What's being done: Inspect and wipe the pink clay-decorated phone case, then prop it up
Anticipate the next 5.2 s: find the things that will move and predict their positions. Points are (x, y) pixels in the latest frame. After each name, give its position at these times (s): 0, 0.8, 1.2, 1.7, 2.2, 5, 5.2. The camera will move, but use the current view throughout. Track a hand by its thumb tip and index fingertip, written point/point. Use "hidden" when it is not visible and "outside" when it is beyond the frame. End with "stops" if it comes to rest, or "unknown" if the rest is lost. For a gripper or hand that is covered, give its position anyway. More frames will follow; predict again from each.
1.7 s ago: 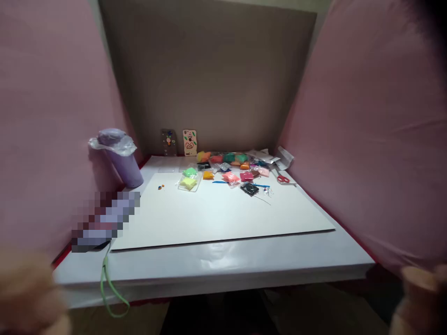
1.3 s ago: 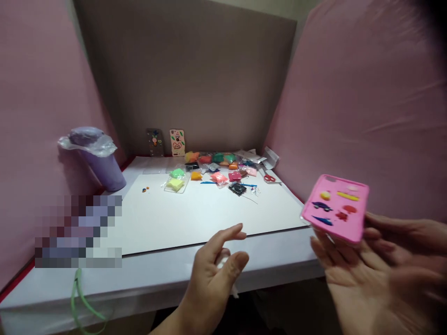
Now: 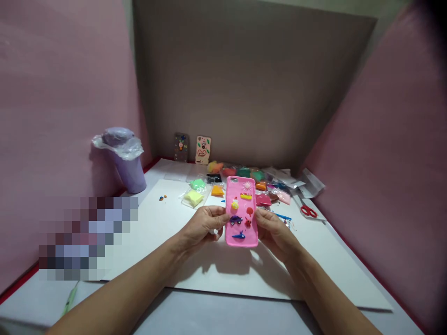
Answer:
right hand: (251, 212)/(243, 217) (251, 216)/(241, 220) (251, 215)/(242, 221) (253, 214)/(244, 221) (278, 200)/(266, 197) unknown

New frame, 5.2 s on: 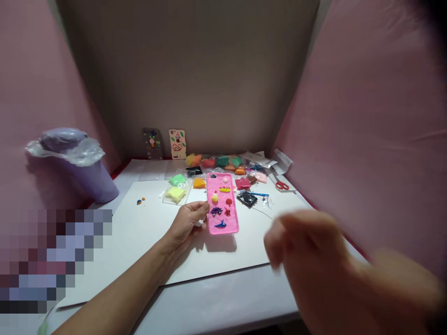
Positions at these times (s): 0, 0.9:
right hand: (324, 236)/(283, 214) (233, 201)/(233, 211)

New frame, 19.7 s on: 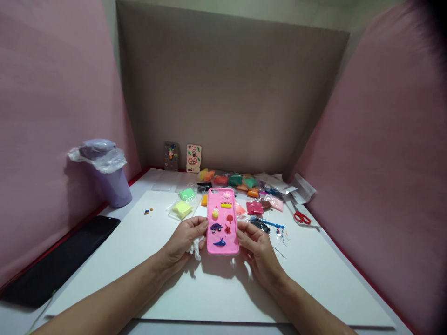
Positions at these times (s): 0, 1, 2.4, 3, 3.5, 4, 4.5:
pink clay-decorated phone case: (222, 221) (317, 214) (350, 245) (334, 233) (328, 241) (335, 251) (368, 250)
right hand: (235, 230)/(231, 224) (333, 222)/(325, 221) (381, 259)/(377, 265) (321, 246)/(316, 245) (329, 247)/(334, 247) (343, 260)/(341, 264) (362, 269)/(353, 277)

